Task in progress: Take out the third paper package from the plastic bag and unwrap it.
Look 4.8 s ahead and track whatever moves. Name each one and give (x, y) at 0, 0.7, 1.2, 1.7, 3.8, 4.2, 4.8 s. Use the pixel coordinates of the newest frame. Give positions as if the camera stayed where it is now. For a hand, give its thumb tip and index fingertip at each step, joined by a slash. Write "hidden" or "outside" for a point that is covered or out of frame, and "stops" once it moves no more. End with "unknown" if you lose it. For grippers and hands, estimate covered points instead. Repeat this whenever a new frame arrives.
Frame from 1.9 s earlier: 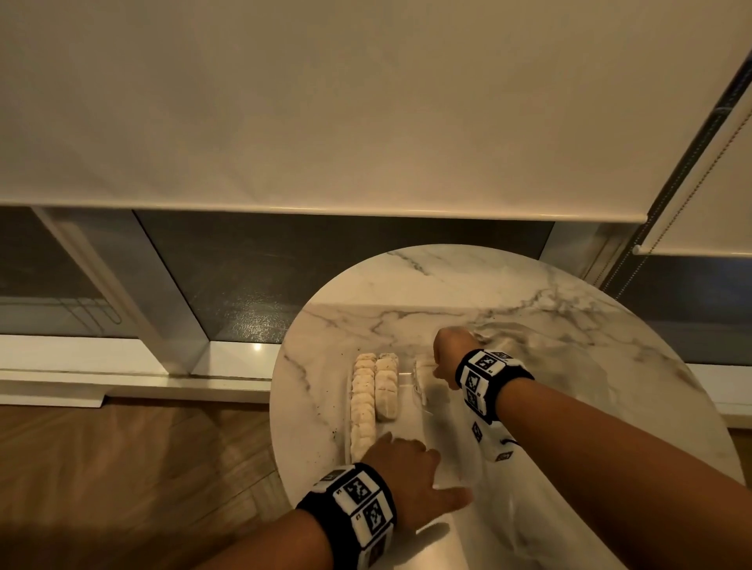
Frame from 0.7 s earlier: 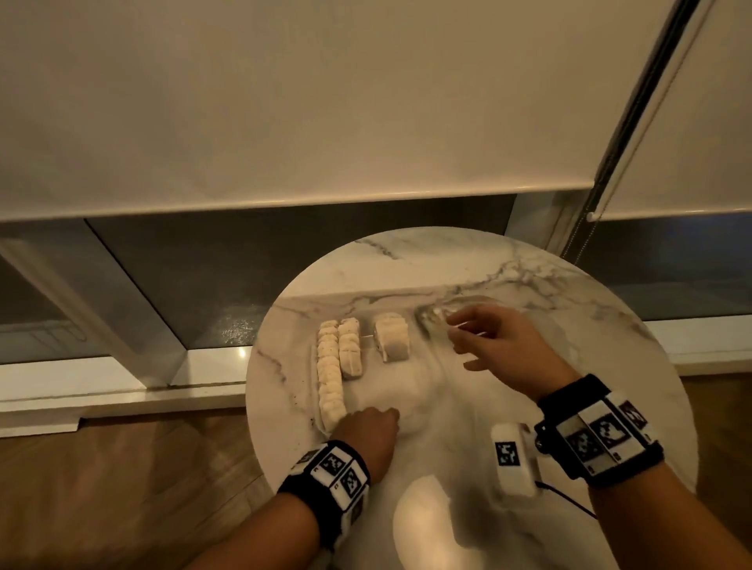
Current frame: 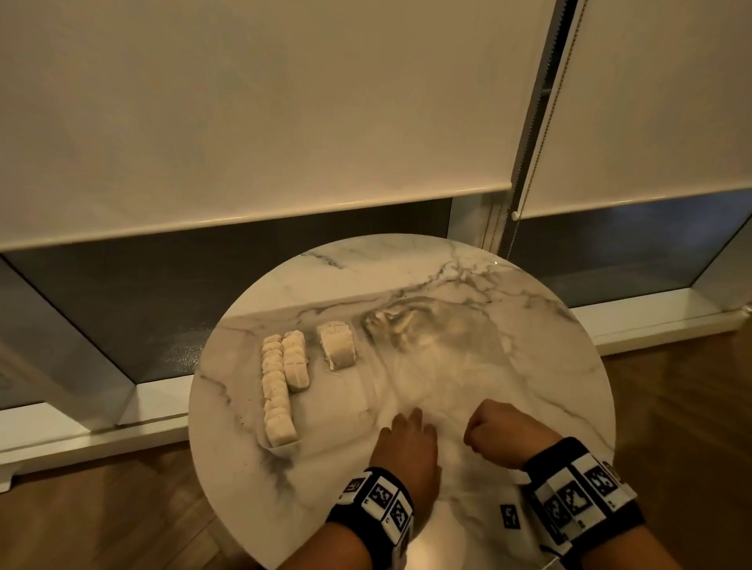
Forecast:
clear plastic bag: (447, 376) (421, 327) (420, 302) (414, 298) (459, 368) (461, 353) (465, 330)
left hand: (433, 470)/(426, 428) (388, 436)/(408, 361) (396, 401)/(400, 308) (380, 387)/(367, 300) (473, 406)/(442, 362) unknown
right hand: (475, 432)/(470, 442) (434, 336)/(425, 321) (423, 300)/(426, 302) (363, 333)/(377, 337) (483, 408)/(485, 414) unknown

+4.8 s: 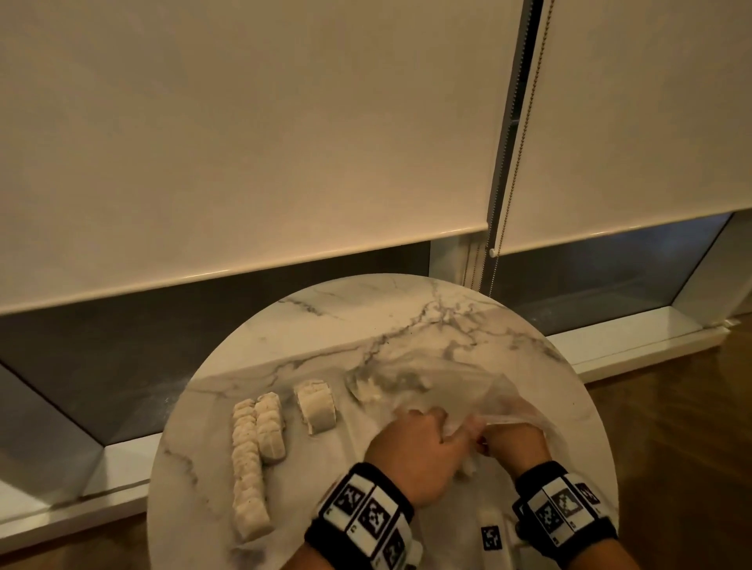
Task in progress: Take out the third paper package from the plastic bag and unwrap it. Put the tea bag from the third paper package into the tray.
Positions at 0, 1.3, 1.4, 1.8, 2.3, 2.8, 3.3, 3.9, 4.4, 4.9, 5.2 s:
clear plastic bag: (447, 400) (434, 432) (430, 438) (422, 464) (407, 431) stops
bunch of tea bags: hidden (444, 458) (452, 474) (455, 494) (371, 441) (339, 515) (331, 524) (298, 527) (295, 541) (280, 549) (272, 555)
flat white tea bag: hidden hidden hidden hidden hidden hidden (322, 506) (285, 429) (286, 434) (281, 450) (279, 447)
left hand: (484, 424)/(450, 440) (408, 448)/(415, 430) (392, 454)/(410, 451) (407, 479)/(416, 473) (338, 451)/(391, 446) (319, 457)/(376, 461) (336, 475)/(362, 468) (299, 486)/(320, 477) (302, 503)/(321, 498) (289, 517)/(308, 505) (283, 522)/(303, 507)
right hand: (459, 431)/(462, 430) (450, 466)/(431, 447) (454, 477)/(439, 452) (466, 459)/(459, 439) (380, 411)/(372, 386) (334, 485)/(330, 460) (351, 458)/(348, 474) (337, 396)/(335, 378) (319, 404)/(320, 409) (315, 433)/(315, 430) (320, 415)/(317, 412)

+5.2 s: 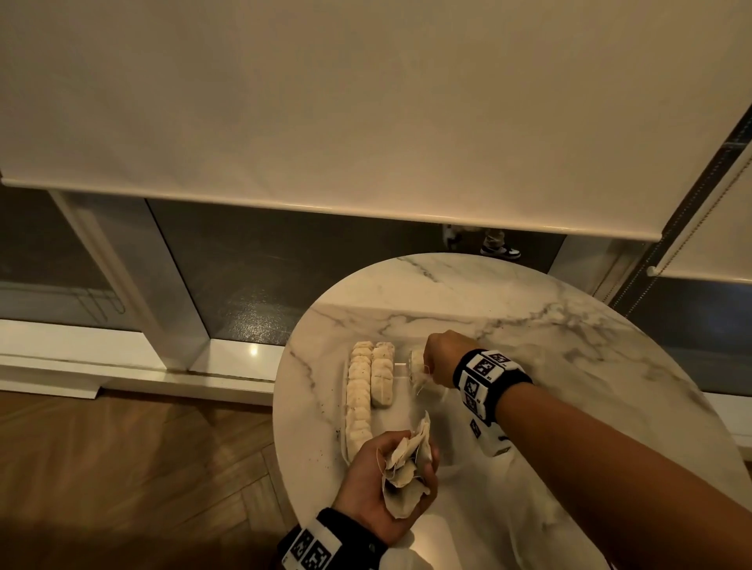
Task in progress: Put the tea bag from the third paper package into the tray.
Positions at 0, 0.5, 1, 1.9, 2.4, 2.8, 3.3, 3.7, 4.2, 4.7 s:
bunch of tea bags: (405, 467) (401, 466) (388, 462) (404, 453) (377, 453) (332, 447) (328, 451) (328, 449) stops
flat white tea bag: hidden hidden hidden (434, 423) (452, 391) (429, 370) (424, 397) stops
left hand: (423, 443)/(436, 439) (419, 440)/(432, 436) (403, 436)/(419, 434) (403, 407)/(431, 413) (376, 411)/(398, 409) (332, 409)/(357, 410) (324, 413)/(352, 412) stops
right hand: (436, 369)/(433, 367) (433, 355)/(421, 348) (422, 385)/(419, 385) (439, 409)/(436, 420) (465, 383)/(471, 366) (434, 369)/(431, 362) (439, 403)/(422, 402) (436, 387)/(433, 384) (440, 370)/(437, 359) (434, 384)/(435, 366)

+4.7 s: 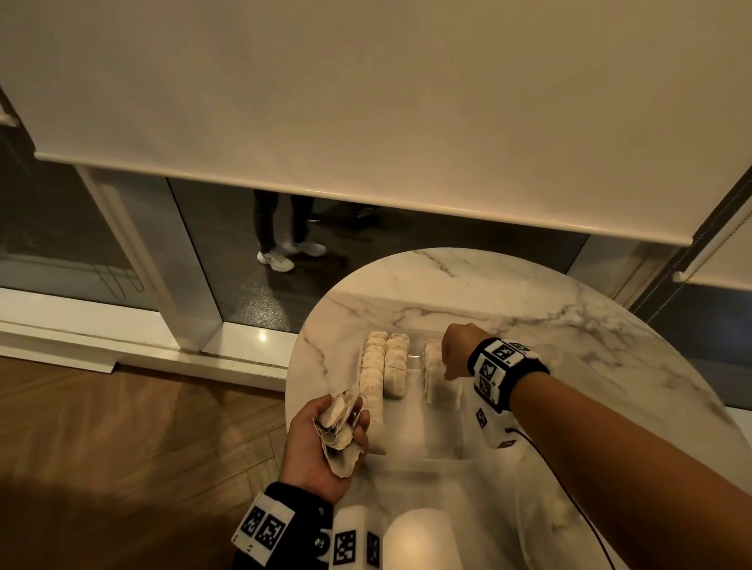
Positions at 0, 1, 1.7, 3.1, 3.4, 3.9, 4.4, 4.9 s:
bunch of tea bags: (340, 431) (382, 415) (381, 404) (358, 416) (356, 416) (359, 417) (395, 419) (412, 423)
flat white tea bag: hidden (398, 443) (395, 431) (444, 401) (443, 397) (446, 403) stops
left hand: (338, 396)/(363, 398) (368, 383)/(397, 385) (368, 385)/(392, 384) (355, 394)/(377, 394) (355, 392)/(376, 394) (358, 389)/(377, 389) (387, 385)/(409, 381) (405, 393)/(421, 381)
right hand: (448, 379)/(450, 361) (405, 461)/(417, 438) (394, 443)/(395, 446) (453, 390)/(446, 387) (451, 376)/(447, 368) (437, 347)/(441, 341) (426, 394)/(429, 411) (418, 412)/(437, 418)

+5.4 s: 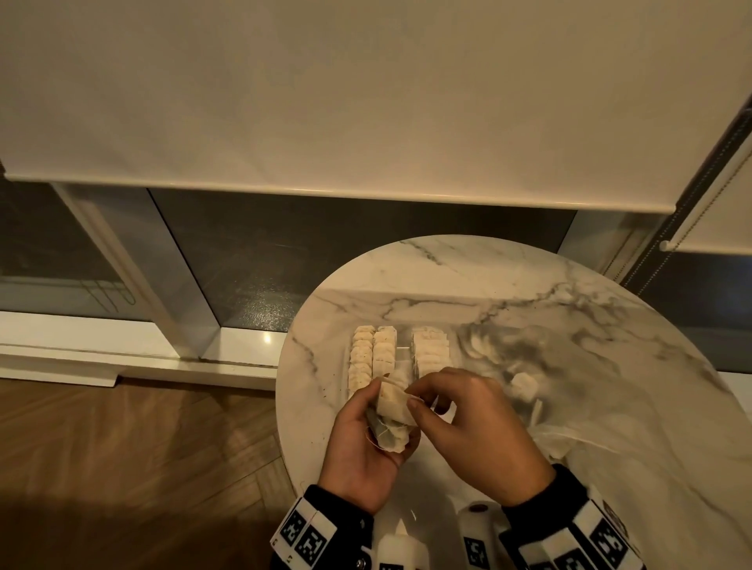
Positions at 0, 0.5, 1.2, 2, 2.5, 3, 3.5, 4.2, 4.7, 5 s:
bunch of tea bags: (390, 425) (366, 418) (323, 415) (330, 412) (331, 410) (344, 403) (361, 405) (333, 409) stops
small white tea bag: (396, 402) (391, 381) (390, 318) (385, 388) (383, 382) (377, 387) hidden hidden hidden hidden
small white tea bag: hidden hidden hidden hidden hidden hidden (368, 381) (386, 376) (395, 394) (393, 398)
left hand: (382, 380)/(400, 372) (371, 388)/(380, 376) (327, 392)/(328, 390) (330, 391)/(332, 388) (329, 388)/(331, 385) (338, 375)/(344, 365) (359, 370)/(362, 356) (332, 383)/(332, 376) (332, 388)/(329, 381) (333, 389)/(331, 386)
right hand: (411, 402)/(403, 403) (410, 372)/(404, 375) (408, 317)/(408, 315) (389, 380)/(385, 371) (383, 369)/(381, 357) (387, 325)/(384, 323) (373, 393)/(384, 397) (402, 363)/(401, 368) (412, 371)/(397, 372) (403, 380)/(396, 382)

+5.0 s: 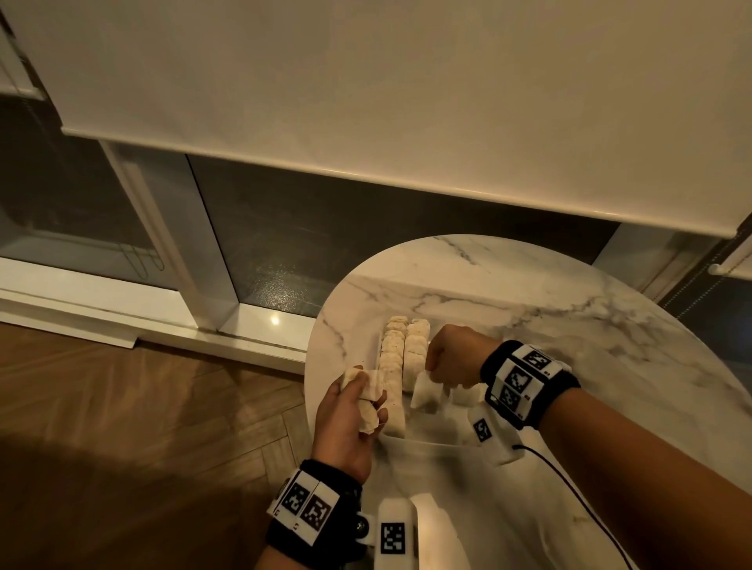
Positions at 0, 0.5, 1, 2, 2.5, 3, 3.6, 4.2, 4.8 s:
bunch of tea bags: (364, 400) (345, 393) (351, 395) (389, 407) (360, 421) (351, 412) (352, 411) (348, 418) (420, 403)
small white tea bag: hidden hidden hidden (407, 366) (421, 386) (420, 406) (414, 395) (414, 401) hidden
left hand: (368, 375)/(366, 371) (348, 357)/(350, 351) (355, 363)/(361, 362) (391, 361)/(405, 360) (367, 380)/(366, 385) (387, 409)/(366, 390) (385, 413)/(367, 394) (344, 371)/(351, 377) (405, 373)/(425, 371)
right hand: (437, 375)/(430, 376) (421, 374)/(417, 373) (420, 367)/(415, 363) (413, 368)/(415, 367) (426, 375)/(430, 379) (418, 400)/(416, 393) (414, 379)/(413, 371) (428, 340)/(433, 345) (419, 420)/(437, 438)

